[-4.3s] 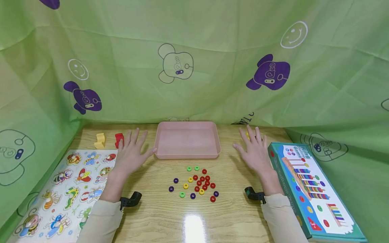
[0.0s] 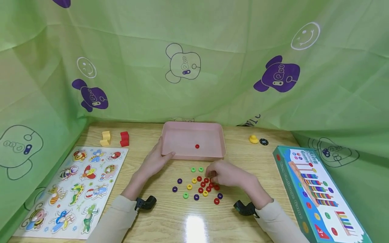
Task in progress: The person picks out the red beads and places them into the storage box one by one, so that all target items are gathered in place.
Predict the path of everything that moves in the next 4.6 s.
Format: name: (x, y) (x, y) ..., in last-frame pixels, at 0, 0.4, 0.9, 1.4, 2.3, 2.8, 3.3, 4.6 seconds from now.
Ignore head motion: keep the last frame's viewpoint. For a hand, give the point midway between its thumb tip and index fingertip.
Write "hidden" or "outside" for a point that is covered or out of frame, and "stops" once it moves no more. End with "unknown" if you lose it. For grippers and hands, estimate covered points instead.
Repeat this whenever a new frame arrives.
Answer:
red bead: (211, 180) (210, 178) (204, 153) (204, 143) (202, 148) stops
red bead: (206, 180) (206, 180) (206, 180) (206, 180) (206, 180) (206, 180) (205, 178) (206, 142)
right hand: (212, 180) (211, 181) (204, 159) (207, 149) (209, 162) (211, 181) (206, 181) (209, 145)

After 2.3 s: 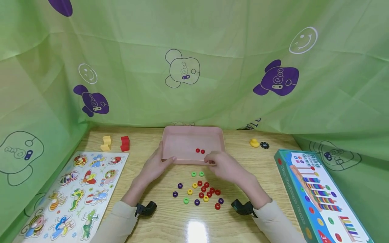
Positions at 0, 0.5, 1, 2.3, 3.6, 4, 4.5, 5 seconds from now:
red bead: (207, 184) (207, 184) (206, 182) (207, 145) (206, 148) stops
red bead: (200, 183) (200, 183) (200, 183) (200, 183) (200, 183) (199, 181) (198, 171) (200, 145)
right hand: (209, 166) (211, 185) (207, 185) (209, 148) (203, 183) (201, 186) (199, 175) (202, 148)

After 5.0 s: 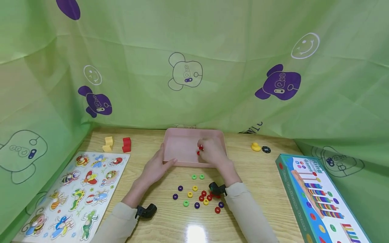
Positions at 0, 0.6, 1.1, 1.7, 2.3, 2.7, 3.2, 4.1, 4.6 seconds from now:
red bead: (204, 193) (204, 193) (204, 193) (203, 191) (201, 184) (196, 153) (192, 148) stops
right hand: (203, 150) (206, 149) (201, 161) (205, 194) (203, 189) (197, 158) (196, 151) (199, 169) (208, 181)

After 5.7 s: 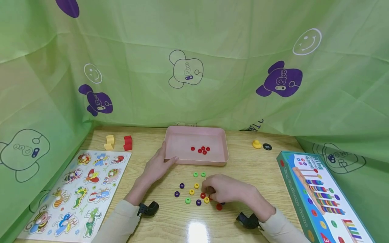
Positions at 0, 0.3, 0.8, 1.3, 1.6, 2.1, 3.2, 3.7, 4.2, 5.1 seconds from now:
red bead: (212, 190) (212, 189) (211, 186) (206, 179) (201, 171) (192, 154) stops
right hand: (212, 197) (216, 196) (216, 193) (208, 185) (202, 177) (193, 160) (192, 154) (197, 146) (207, 156) (221, 194)

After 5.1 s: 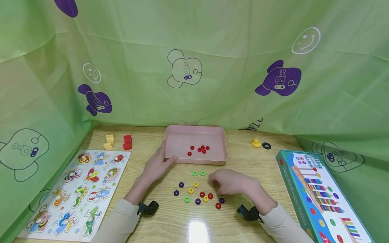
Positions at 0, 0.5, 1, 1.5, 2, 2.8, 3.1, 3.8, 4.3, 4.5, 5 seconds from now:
red bead: (218, 186) (218, 184) (215, 181) (212, 177) (197, 156) (188, 152) (189, 151) (189, 153) (189, 157) stops
right hand: (221, 193) (223, 190) (217, 187) (215, 182) (198, 161) (190, 154) (191, 153) (189, 154) (198, 154) (200, 158) (204, 190)

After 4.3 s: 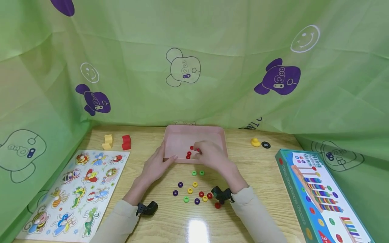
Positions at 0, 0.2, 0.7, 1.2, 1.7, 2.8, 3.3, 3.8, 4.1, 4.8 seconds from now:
red bead: (201, 194) (201, 194) (201, 194) (200, 192) (201, 182) (207, 152) (207, 153) stops
right hand: (197, 154) (199, 158) (203, 190) (202, 200) (202, 188) (210, 155) (207, 157) (206, 159) (206, 158) (207, 179)

